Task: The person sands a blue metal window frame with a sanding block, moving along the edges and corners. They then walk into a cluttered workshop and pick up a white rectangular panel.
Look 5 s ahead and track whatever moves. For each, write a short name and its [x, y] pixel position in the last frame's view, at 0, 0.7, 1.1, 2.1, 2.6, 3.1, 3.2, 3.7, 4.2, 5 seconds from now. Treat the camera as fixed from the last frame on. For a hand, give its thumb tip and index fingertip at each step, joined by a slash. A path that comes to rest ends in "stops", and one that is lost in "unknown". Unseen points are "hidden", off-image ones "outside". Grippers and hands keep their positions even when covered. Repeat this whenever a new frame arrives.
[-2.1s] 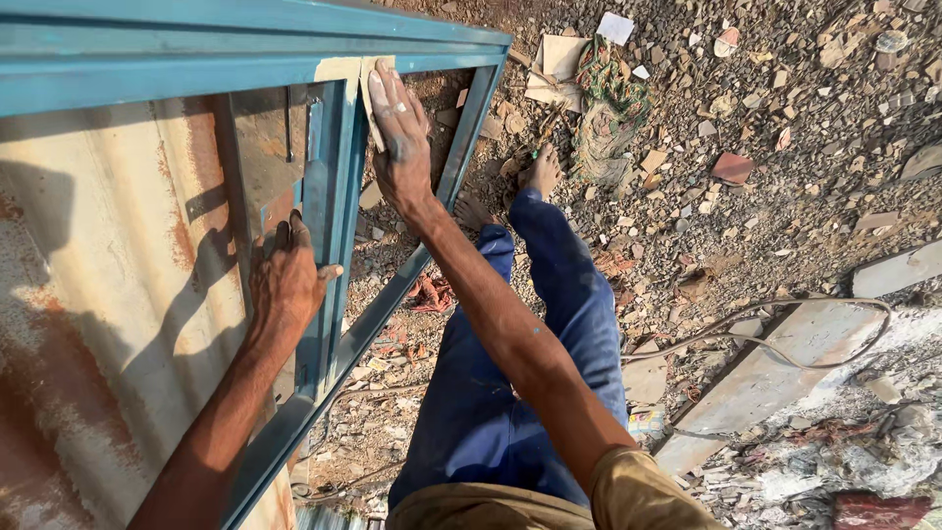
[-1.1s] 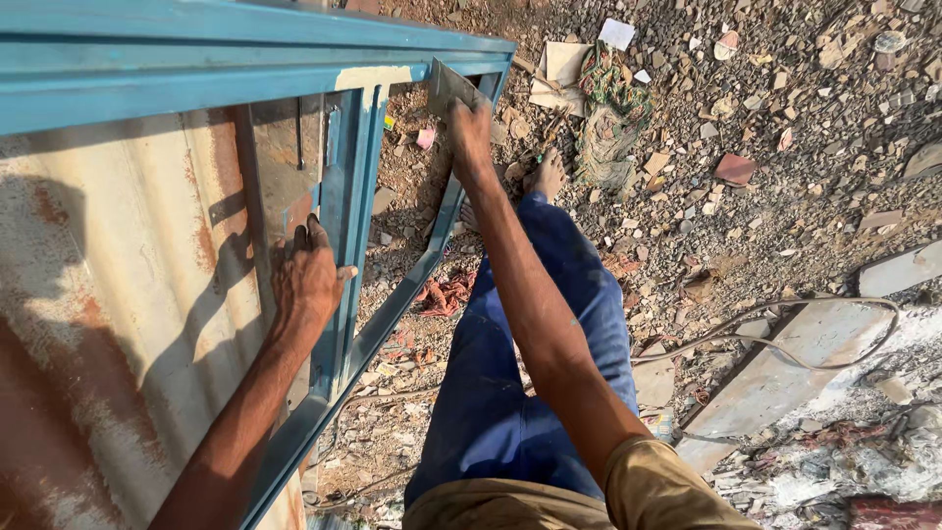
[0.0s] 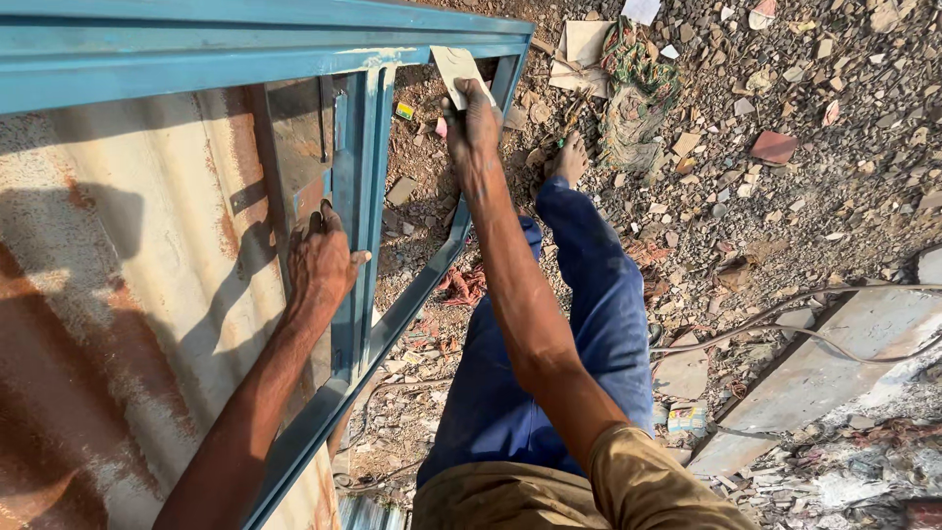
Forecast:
flat metal putty scraper: [462, 78] [358, 88] [436, 106] [419, 101] [407, 107] [399, 111] [387, 136] [420, 191] [407, 170] [436, 245]
left hand: [372, 250]/[319, 193] [372, 243]/[344, 218] [368, 246]/[317, 192] [367, 249]/[318, 195] [369, 248]/[318, 191] [370, 248]/[319, 193] [372, 249]/[322, 191] [372, 248]/[320, 187] [367, 251]/[319, 200] [317, 277]/[344, 226]
right hand: [450, 34]/[443, 31] [351, 72]/[342, 72] [424, 74]/[416, 66] [411, 79]/[390, 22] [401, 94]/[357, 37] [416, 140]/[375, 68] [409, 141]/[362, 73] [417, 162]/[403, 111] [395, 137]/[412, 150] [438, 253]/[410, 208]

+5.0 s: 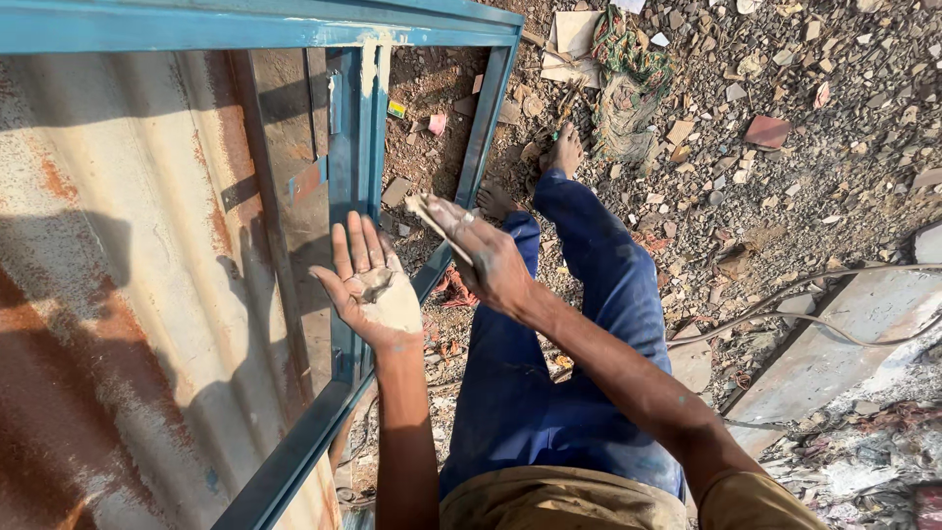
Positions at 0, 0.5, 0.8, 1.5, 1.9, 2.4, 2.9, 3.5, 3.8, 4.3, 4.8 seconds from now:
flat metal putty scraper: [439, 228] [414, 136] [406, 155] [432, 166] [454, 144] [436, 179] [397, 137] [559, 134] [441, 74] [405, 58] [411, 56]
left hand: [314, 269]/[340, 218] [265, 304]/[302, 250] [291, 334]/[326, 293] [285, 291]/[323, 241] [255, 252]/[290, 191] [321, 309]/[352, 273] [298, 281]/[327, 234] [406, 251]/[428, 219] [525, 168]/[553, 154] [547, 160]/[566, 154] [547, 154]/[569, 149]
right hand: [440, 238]/[410, 189] [411, 111]/[408, 118] [414, 144]/[412, 151] [443, 173]/[440, 167] [449, 134]/[439, 141] [428, 177]/[407, 169] [407, 133]/[408, 135] [558, 139]/[554, 130] [453, 86]/[423, 93] [414, 66]/[392, 88] [420, 71]/[399, 86]

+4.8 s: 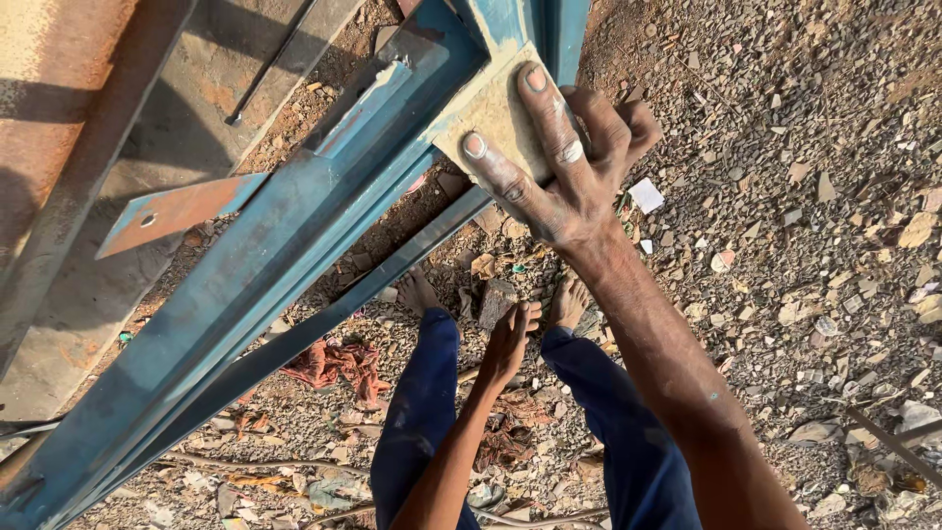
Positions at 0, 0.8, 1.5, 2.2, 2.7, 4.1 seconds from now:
flat metal putty scraper: [497, 122] [501, 143] [516, 379] [484, 155] [513, 165] [509, 179]
left hand: [525, 300]/[538, 299] [524, 289]/[542, 291] [403, 299]/[457, 267] [460, 322]/[506, 313] [459, 318]/[506, 310] [431, 352]/[485, 337]
right hand: [484, 143]/[465, 149] [490, 169]/[472, 175] [506, 401]/[503, 374] [474, 184]/[462, 162] [492, 181]/[483, 169] [531, 220]/[503, 209]

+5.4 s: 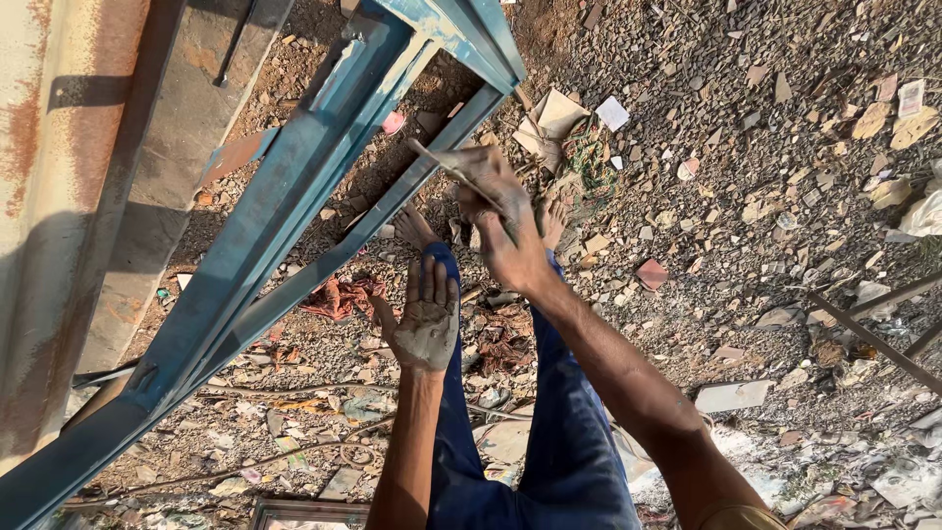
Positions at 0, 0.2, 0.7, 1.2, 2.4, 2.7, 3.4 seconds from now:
flat metal putty scraper: [459, 171] [384, 181] [455, 304] [459, 83] [548, 392] hidden hidden
blue metal window frame: [280, 213] [280, 213] [280, 213] [280, 213] [280, 213] [280, 213] outside
left hand: [364, 293]/[413, 254] [366, 295]/[417, 256] [333, 271]/[378, 216] [339, 298]/[388, 254] [513, 368]/[538, 359] [257, 529]/[341, 451] outside
right hand: [470, 194]/[443, 171] [421, 196]/[399, 200] [477, 327]/[455, 290] [443, 95]/[448, 79] [538, 429]/[511, 402] unknown

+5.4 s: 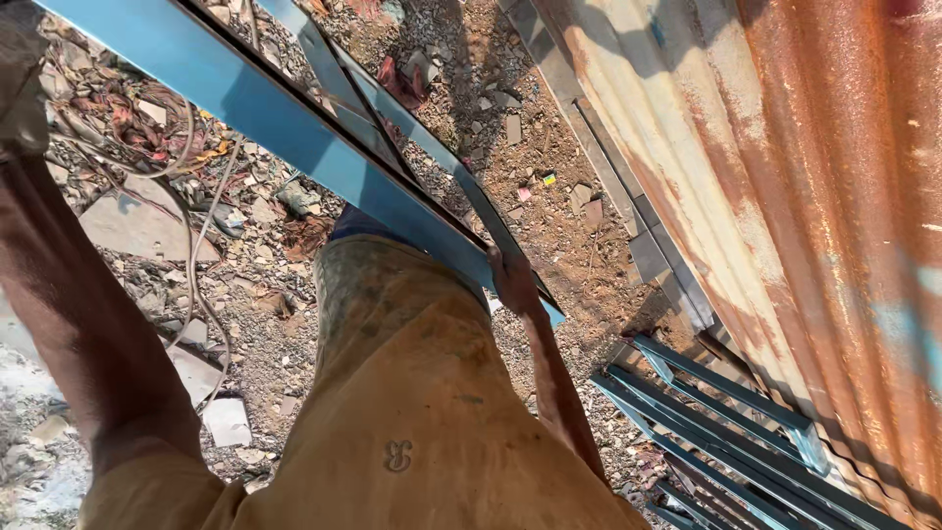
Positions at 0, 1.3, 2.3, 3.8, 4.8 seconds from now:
flat metal putty scraper: [18, 81] [329, 138] [631, 366] [639, 376] [768, 464]
blue metal window frame: [346, 140] [684, 292] [593, 200] stops
left hand: outside [345, 159]/[361, 106] [661, 314]/[668, 298] [865, 481]/[902, 439] [882, 432]/[870, 439]
right hand: [493, 239]/[497, 269] [582, 196]/[587, 187] [626, 377]/[638, 353] [626, 386]/[654, 371] [746, 473]/[776, 462]

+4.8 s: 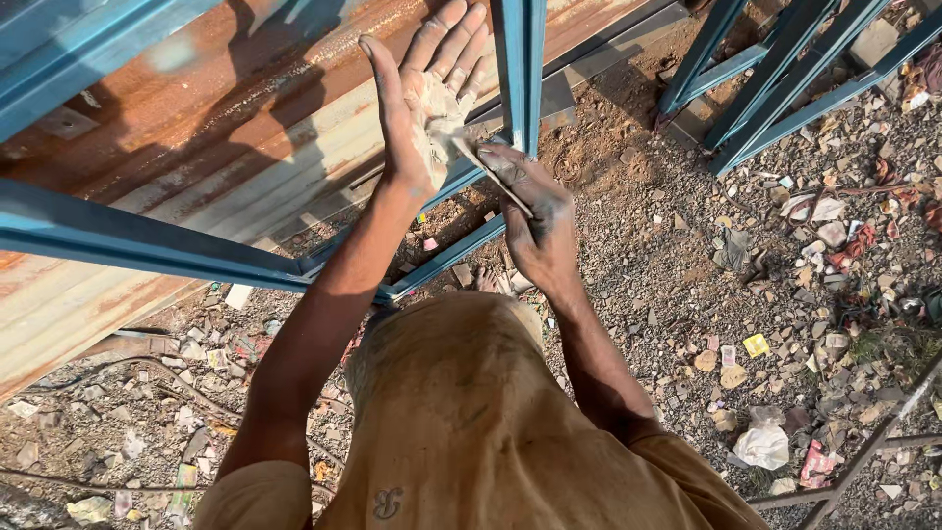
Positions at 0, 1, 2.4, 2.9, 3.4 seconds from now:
flat metal putty scraper: [489, 174] [562, 65] outside outside outside
blue metal window frame: [331, 199] [331, 199] [334, 88] [330, 79] [347, 89]
left hand: [366, 53]/[458, 13] [253, 82]/[119, 20] [150, 102]/outside [142, 95]/outside [149, 96]/outside
right hand: [510, 202]/[480, 165] [559, 100]/[570, 81] outside outside outside

